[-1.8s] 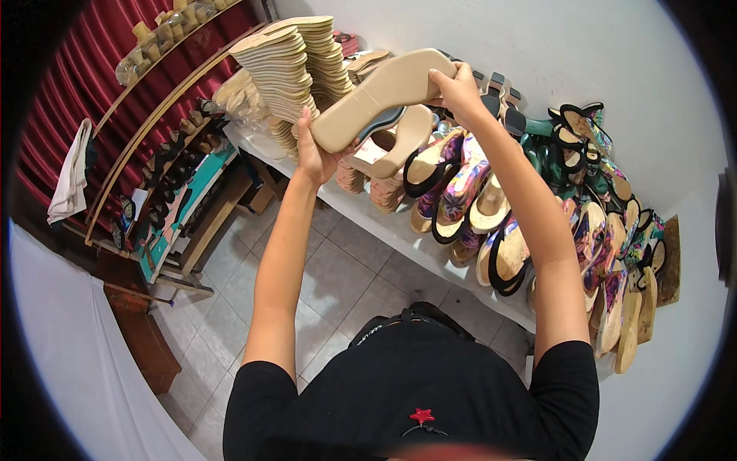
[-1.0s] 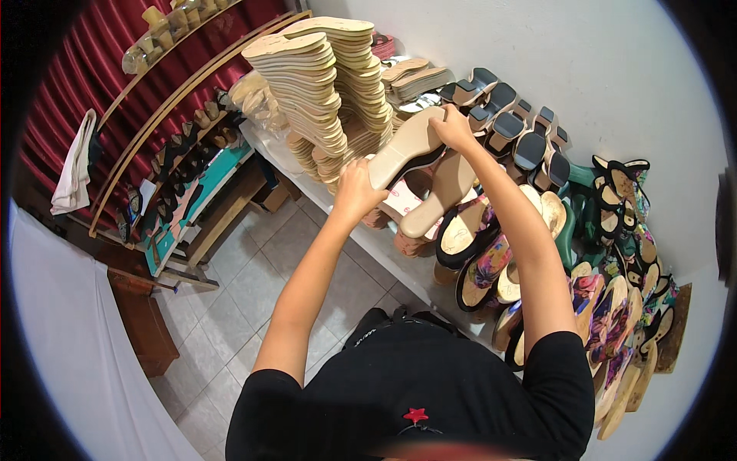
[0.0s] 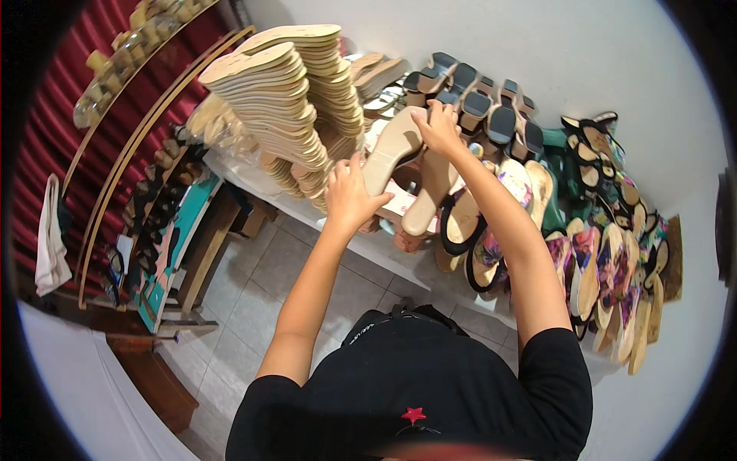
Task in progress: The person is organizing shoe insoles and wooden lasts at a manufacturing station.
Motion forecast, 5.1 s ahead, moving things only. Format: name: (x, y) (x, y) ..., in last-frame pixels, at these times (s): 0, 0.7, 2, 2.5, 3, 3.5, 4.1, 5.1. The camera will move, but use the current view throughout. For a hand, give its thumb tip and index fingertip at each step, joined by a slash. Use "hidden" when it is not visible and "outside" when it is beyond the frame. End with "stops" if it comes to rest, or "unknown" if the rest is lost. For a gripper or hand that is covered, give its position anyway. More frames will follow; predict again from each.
pink insole: hidden hidden (664, 233) (630, 203) (625, 203) (646, 195) (681, 218) (684, 227)
left hand: (388, 198)/(356, 154) (573, 252)/(576, 205) (649, 224)/(643, 213) (608, 195)/(612, 190) (600, 200)/(611, 191) (604, 181)/(614, 177) (606, 202)/(607, 191) (598, 192)/(604, 184)
right hand: (413, 115)/(433, 102) (599, 229)/(615, 216) (641, 234)/(639, 235) (609, 206)/(613, 210) (604, 196)/(601, 198) (636, 188)/(634, 192) (676, 196)/(674, 200) (675, 195)/(673, 202)

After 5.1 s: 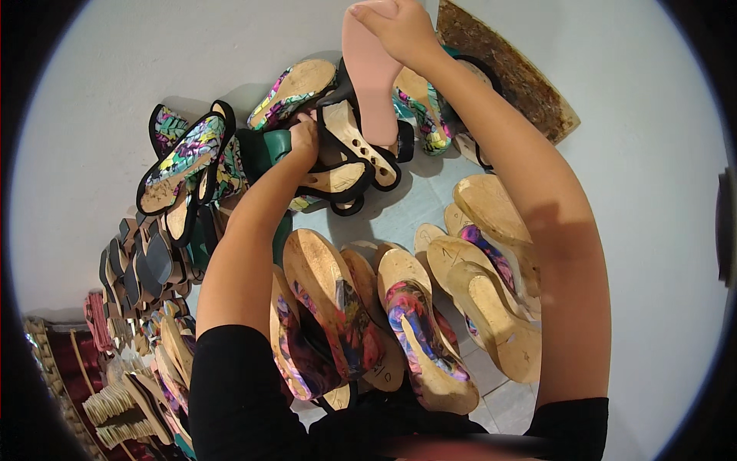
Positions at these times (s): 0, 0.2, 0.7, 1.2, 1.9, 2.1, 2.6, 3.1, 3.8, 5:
pink insole: (372, 71) (376, 64) (406, 57) (429, 130) (360, 136) (365, 136) (263, 74) hidden outside outside
black insole: (343, 83) (343, 83) (343, 83) (343, 83) (355, 75) (356, 71) outside hidden hidden outside
green insole: hidden hidden (328, 90) (289, 34) (156, 85) (139, 104) (49, 142) hidden hidden outside
pink insole: hidden hidden (284, 138) (305, 47) (183, 72) (163, 86) (61, 110) hidden outside outside
green insole: hidden hidden (320, 55) (304, 87) (221, 114) (204, 134) (117, 159) hidden outside outside
green insole: hidden hidden hidden hidden (249, 106) (230, 125) (143, 139) hidden hidden outside
left hand: (308, 131)/(306, 113) (303, 125)/(306, 114) (300, 105)/(294, 86) (272, 72)/(261, 54) (162, 119)/(176, 96) (145, 139)/(159, 112) (57, 185)/(78, 138) unknown
right hand: (353, 8)/(379, 14) outside/(390, 12) outside (415, 50)/(429, 64) (373, 95)/(380, 95) (377, 91)/(382, 90) outside unknown

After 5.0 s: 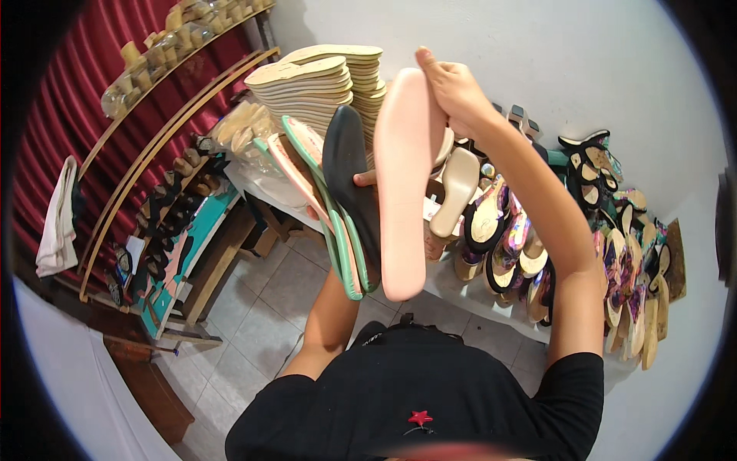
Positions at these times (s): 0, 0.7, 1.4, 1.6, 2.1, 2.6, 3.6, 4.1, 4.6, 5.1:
pink insole: (405, 179) (389, 168) (420, 163) (424, 162) (420, 164) (414, 149) stops
black insole: (350, 190) (341, 153) (343, 174) (326, 171) (334, 176) (348, 158) (457, 170) (457, 183) (405, 160) (405, 160)
green insole: (317, 219) (293, 140) (286, 182) (275, 189) (284, 189) (295, 165) (343, 138) (357, 143) (388, 151) (412, 144)
pink insole: (302, 184) (293, 108) (300, 175) (288, 179) (298, 179) (308, 160) (356, 144) (335, 194) (358, 194) (365, 165)
green insole: (330, 202) (347, 167) (327, 197) (314, 199) (324, 199) (344, 188) (386, 220) (353, 146) (374, 152) (374, 159)
green insole: (349, 236) (348, 200) hidden hidden hidden hidden hidden hidden hidden (401, 125)
left hand: (316, 199)/(365, 153) (363, 164)/(407, 161) (306, 221)/(334, 189) (291, 219)/(321, 194) (303, 225)/(330, 196) (318, 215)/(362, 194) (359, 170)/(390, 166) (366, 170)/(398, 175) (394, 182)/(403, 174) (391, 186)/(391, 174)
right hand: (418, 47)/(418, 84) (415, 141)/(419, 132) (448, 142)/(457, 142) (448, 138)/(454, 137) (446, 140)/(458, 136) (445, 153)/(451, 141) (489, 154)/(498, 150) (480, 167)/(489, 165) (423, 151)/(432, 137) (460, 129)/(469, 122)

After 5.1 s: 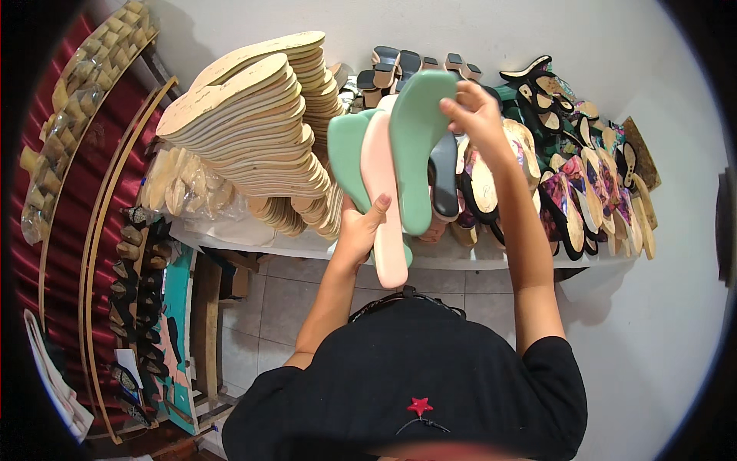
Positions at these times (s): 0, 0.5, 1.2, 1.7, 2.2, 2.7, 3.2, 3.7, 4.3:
green insole: (417, 144) (390, 140) (401, 124) (401, 124) (401, 124) (401, 124) (401, 124) (401, 124) hidden
pink insole: (383, 196) (335, 221) (416, 173) (443, 157) (440, 160) (440, 160) (440, 160) hidden hidden
green insole: (350, 167) (298, 186) (355, 176) (371, 194) (393, 181) (448, 148) (443, 157) stops
green insole: (368, 116) (373, 265) (374, 135) (389, 140) (362, 171) (375, 178) (384, 172) (442, 137) (394, 140)
left hand: (386, 193)/(371, 175) (328, 217)/(335, 196) (373, 188)/(365, 173) (342, 180)/(389, 180) (380, 173)/(390, 166) (357, 171)/(374, 164) (369, 166)/(379, 156) (390, 155)/(388, 138) (373, 169)/(371, 154)
right hand: (440, 103)/(442, 92) (404, 101)/(411, 92) (440, 119)/(441, 103) (447, 119)/(448, 103) (415, 144)/(407, 139) (459, 126)/(463, 116) (448, 127)/(459, 116) (452, 123)/(452, 113) (407, 128)/(423, 111)

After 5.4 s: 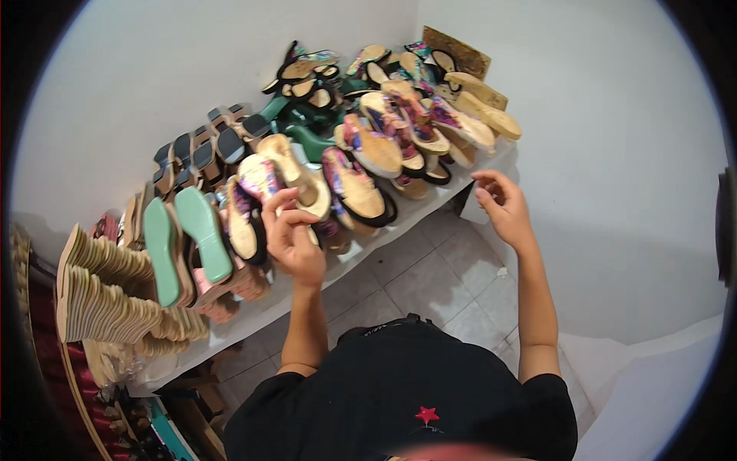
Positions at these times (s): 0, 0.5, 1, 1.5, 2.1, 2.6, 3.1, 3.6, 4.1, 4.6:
green insole with tan underside: hidden hidden hidden hidden (408, 53) (408, 53) (408, 53) (403, 57) (398, 61) (394, 65)
black-edged wooden wedge with holes: hidden (391, 80) (391, 80) (391, 80) (391, 80) (387, 84) (391, 78) (411, 50) (389, 58) (391, 59)
black-edged floral wedge: hidden hidden hidden hidden hidden (425, 72) (425, 72) (425, 72) (419, 67) (409, 76)
left hand: (300, 221)/(312, 221) (309, 165)/(318, 160) (352, 106)/(357, 105) (455, 75)/(457, 66) (435, 71)/(432, 71) (413, 65)/(411, 67) (404, 89)/(400, 84) (392, 109)/(392, 109) (404, 97)/(403, 82) (401, 96)/(402, 90)
right hand: (474, 193)/(472, 179) (507, 114)/(501, 109) (485, 60)/(480, 58) (473, 48)/(467, 48) (437, 64)/(434, 66) (390, 98)/(387, 95) (403, 111)/(385, 84) (407, 49)/(400, 55) (395, 60)/(391, 60) (403, 68)/(394, 61)

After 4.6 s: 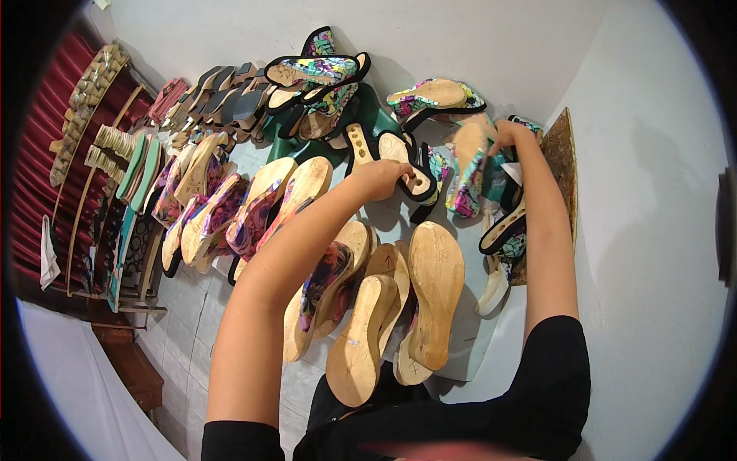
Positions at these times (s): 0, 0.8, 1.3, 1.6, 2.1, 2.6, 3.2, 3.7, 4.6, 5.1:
green insole with tan underside: (488, 129) (429, 74) (372, 103) (369, 108) (375, 127) (375, 131) (252, 126) (162, 137) (148, 104) (212, 85)
pink insole: hidden hidden hidden hidden (457, 132) (462, 125) (476, 54) (224, 95) (180, 109) (236, 101)
black-edged floral wedge: (409, 167) (425, 173) stops
left hand: (389, 182)/(411, 174) (445, 106)/(432, 98) (387, 101)/(391, 101) (383, 104)/(387, 105) (390, 133)/(394, 127) (393, 142)/(396, 131) (277, 121)/(286, 102) (159, 103)/(189, 81) (176, 89)/(191, 87) (239, 87)/(247, 91)
right hand: (497, 144)/(501, 125) (463, 107)/(457, 80) (464, 127)/(462, 127) (469, 130)/(464, 122) (470, 137)/(484, 132) (475, 129)/(480, 130) (499, 64)/(504, 61) (235, 61)/(245, 50) (320, 106)/(344, 56) (326, 98)/(351, 64)

